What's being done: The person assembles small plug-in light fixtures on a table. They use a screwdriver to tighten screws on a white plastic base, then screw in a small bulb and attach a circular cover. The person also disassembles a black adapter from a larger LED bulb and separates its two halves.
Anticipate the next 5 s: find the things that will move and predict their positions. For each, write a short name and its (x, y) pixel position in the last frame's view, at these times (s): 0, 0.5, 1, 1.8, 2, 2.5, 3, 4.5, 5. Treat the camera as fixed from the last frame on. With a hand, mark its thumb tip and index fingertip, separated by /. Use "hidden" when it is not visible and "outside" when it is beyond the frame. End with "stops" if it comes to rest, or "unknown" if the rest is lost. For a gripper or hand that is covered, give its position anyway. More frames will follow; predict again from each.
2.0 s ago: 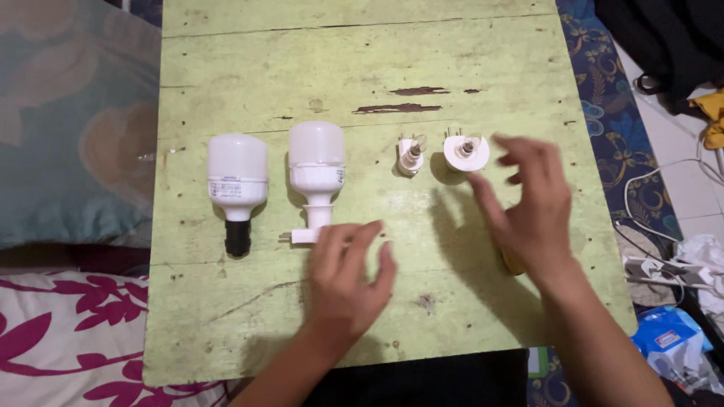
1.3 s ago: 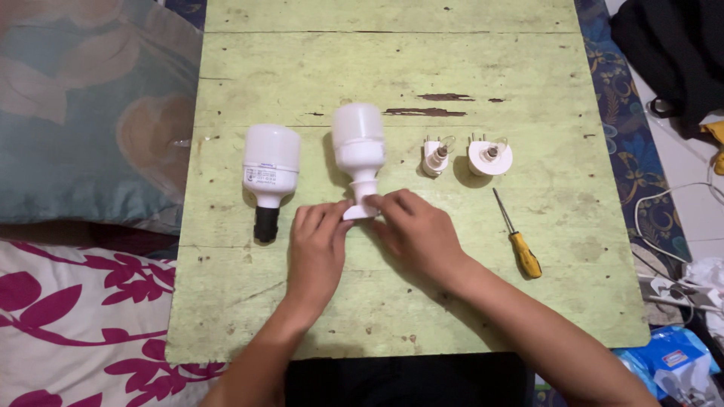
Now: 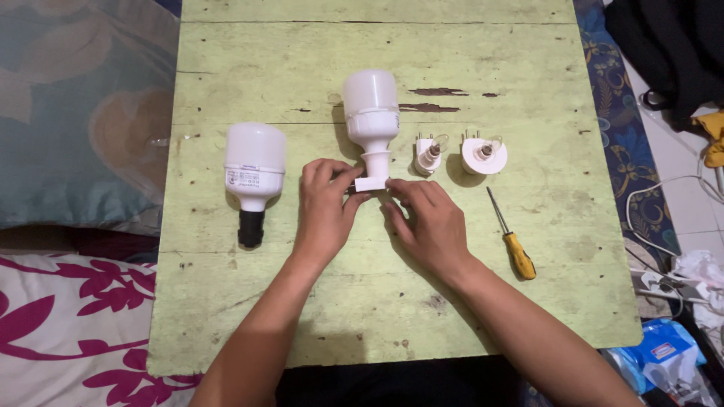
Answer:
large white LED bulb with printed label: (255, 165) (255, 165) (255, 165) (285, 118) (284, 113) (279, 108) (287, 106) stops
black socket adapter body: (251, 223) (251, 223) (263, 205) (285, 174) (286, 169) (282, 166) (290, 163) stops
black socket adapter cap: (250, 240) (250, 240) (262, 222) (282, 191) (284, 186) (281, 184) (290, 179) stops
yellow-handled screwdriver: (512, 243) (512, 243) (512, 243) (512, 243) (512, 243) (512, 243) hidden (440, 214) (450, 212)
left hand: (367, 197)/(361, 171) (364, 192)/(359, 166) (321, 208)/(294, 179) (301, 183)/(274, 175) (307, 176)/(275, 167) (307, 176)/(267, 157) (307, 179)/(256, 154) (408, 221)/(408, 208) (404, 220)/(406, 208)
right hand: (388, 207)/(390, 186) (388, 208)/(390, 184) (387, 208)/(391, 184) (387, 211)/(389, 190) (386, 211)/(388, 189) (385, 208)/(388, 184) (466, 218)/(477, 199) (461, 228)/(466, 204) (472, 228)/(475, 201)

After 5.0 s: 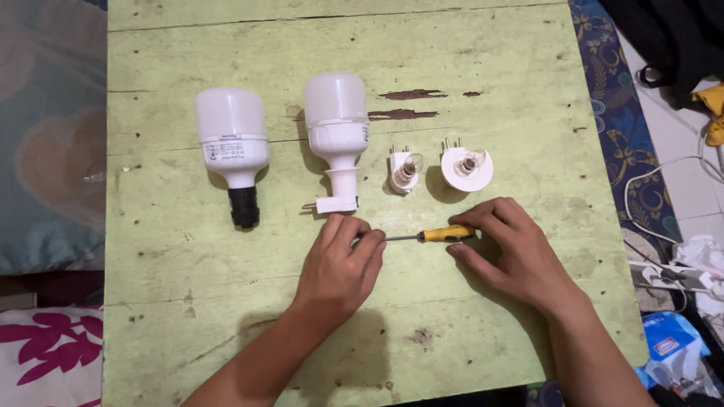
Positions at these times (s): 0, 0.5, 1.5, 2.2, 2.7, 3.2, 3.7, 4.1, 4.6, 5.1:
large white LED bulb with printed label: (233, 136) (233, 136) (233, 136) (233, 136) (245, 130) (260, 146) (280, 176) (289, 187) stops
black socket adapter body: (243, 201) (243, 201) (243, 201) (243, 201) (256, 202) (291, 225) (348, 207) (364, 218) (361, 218) (358, 218)
black socket adapter cap: (246, 219) (246, 219) (246, 219) (246, 219) (259, 214) (298, 240) (365, 213) (386, 226) (382, 225) (379, 227)
yellow-handled screwdriver: (430, 235) (430, 235) (423, 264) stops
left hand: (380, 250)/(380, 237) (382, 250)/(381, 236) (356, 239)/(339, 211) (276, 202)/(222, 164) (251, 147)/(218, 119) (264, 179)/(248, 135) (306, 214)/(297, 166) (314, 221)/(305, 177) (317, 221)/(306, 177) (309, 213)/(300, 172)
right hand: (455, 252)/(456, 222) (454, 252)/(456, 219) (422, 244)/(429, 201) (295, 210)/(308, 146) (248, 182)/(268, 111) (287, 213)/(305, 137) (359, 218)/(351, 196) (367, 227)/(366, 204) (364, 229)/(369, 204) (357, 236)/(368, 205)

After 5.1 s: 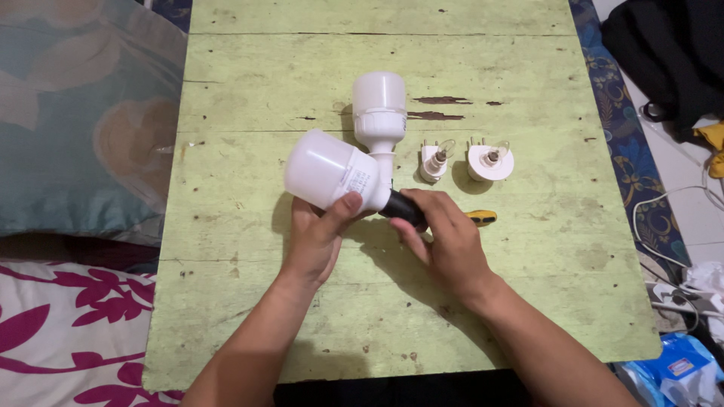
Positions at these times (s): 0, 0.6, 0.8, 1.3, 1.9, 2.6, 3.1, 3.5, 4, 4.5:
large white LED bulb with printed label: (334, 174) (327, 174) (329, 174) (327, 172) (328, 171) (327, 171) (327, 170) (328, 170) (327, 169) (309, 159)
left hand: (354, 197)/(345, 164) (346, 196)/(344, 163) (350, 198)/(345, 165) (347, 194)/(341, 162) (347, 193)/(343, 162) (347, 192)/(343, 161) (347, 191)/(341, 159) (348, 193)/(345, 163) (343, 189)/(341, 160) (328, 175)/(315, 144)
right hand: (393, 223)/(407, 194) (419, 207)/(404, 186) (419, 207)/(397, 201) (399, 222)/(407, 196) (408, 219)/(417, 174) (402, 222)/(404, 194) (392, 232)/(415, 184) (417, 209)/(395, 194) (396, 232)/(412, 200) (396, 233)/(414, 202)

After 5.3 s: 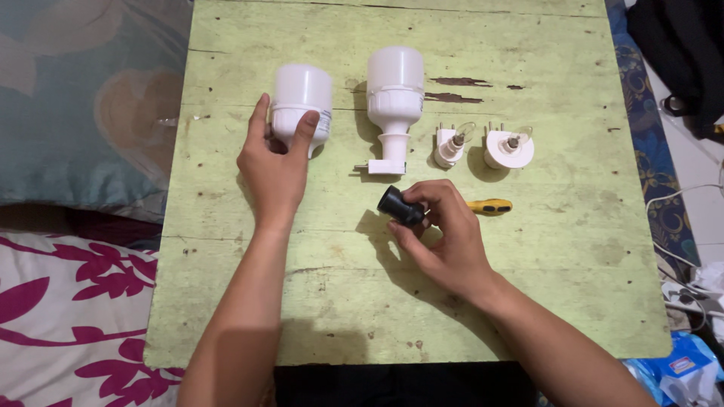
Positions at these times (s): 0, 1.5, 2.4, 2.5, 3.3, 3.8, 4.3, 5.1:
black socket adapter body: (395, 202) (393, 204) (397, 199) (398, 196) (405, 205) (399, 216) (400, 213) (395, 209)
left hand: (318, 113)/(264, 94) (328, 124)/(280, 105) (310, 120)/(264, 107) (318, 136)/(284, 114) (400, 198)/(396, 195) (385, 194)/(386, 206) (389, 194)/(388, 204) (384, 189)/(384, 199)
right hand: (395, 225)/(410, 195) (394, 227)/(409, 197) (397, 222)/(411, 191) (399, 219)/(413, 186) (405, 224)/(410, 189) (398, 242)/(408, 195) (428, 216)/(413, 186) (406, 228)/(408, 195)

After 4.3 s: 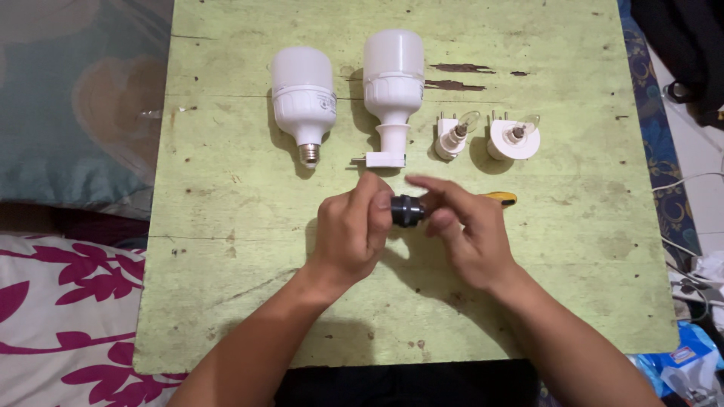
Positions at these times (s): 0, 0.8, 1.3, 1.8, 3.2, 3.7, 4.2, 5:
black socket adapter body: (397, 209) (392, 205) (400, 209) (399, 208) (392, 204) (390, 176) (406, 177) (408, 177)
black socket adapter cap: (415, 211) (409, 206) (417, 210) (412, 206) (410, 206) (423, 186) (449, 168) (450, 172)
left hand: (386, 190)/(385, 200) (380, 184)/(380, 195) (390, 191)/(386, 199) (392, 188)/(386, 194) (378, 179)/(380, 186) (383, 176)/(389, 161) (411, 198)/(405, 161) (407, 198)/(406, 163)
right hand: (427, 212)/(411, 180) (404, 225)/(405, 191) (431, 198)/(401, 191) (413, 217)/(402, 193) (404, 227)/(399, 189) (419, 210)/(430, 165) (473, 177)/(454, 143) (475, 171)/(449, 147)

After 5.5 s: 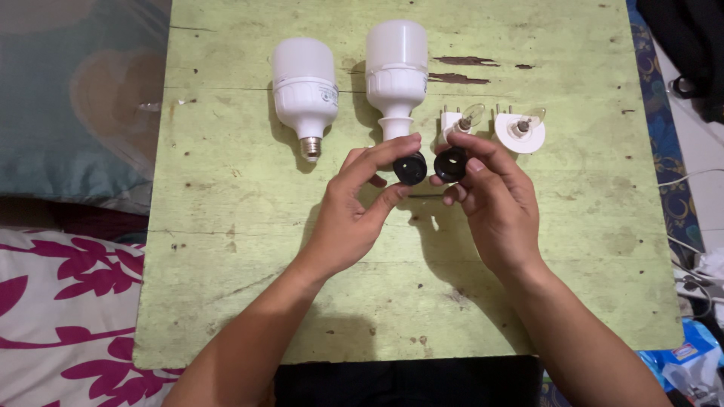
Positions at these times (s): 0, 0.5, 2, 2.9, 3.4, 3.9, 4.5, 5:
black socket adapter body: (409, 168) (388, 160) (308, 154) (274, 189) stops
black socket adapter cap: (450, 165) (447, 164) (400, 192) (329, 189) (330, 187) (324, 186) stops
left hand: (407, 190)/(418, 145) (364, 151)/(390, 131) (330, 165)/(306, 135) (302, 195)/(283, 166) (305, 204)/(284, 156) (295, 184)/(281, 164) (296, 185)/(285, 170) (293, 183)/(284, 171)
right hand: (476, 164)/(453, 138) (472, 170)/(450, 136) (402, 205)/(405, 174) (335, 204)/(327, 176) (341, 205)/(336, 170) (400, 174)/(403, 136) (409, 160)/(405, 146) (393, 170)/(380, 135)

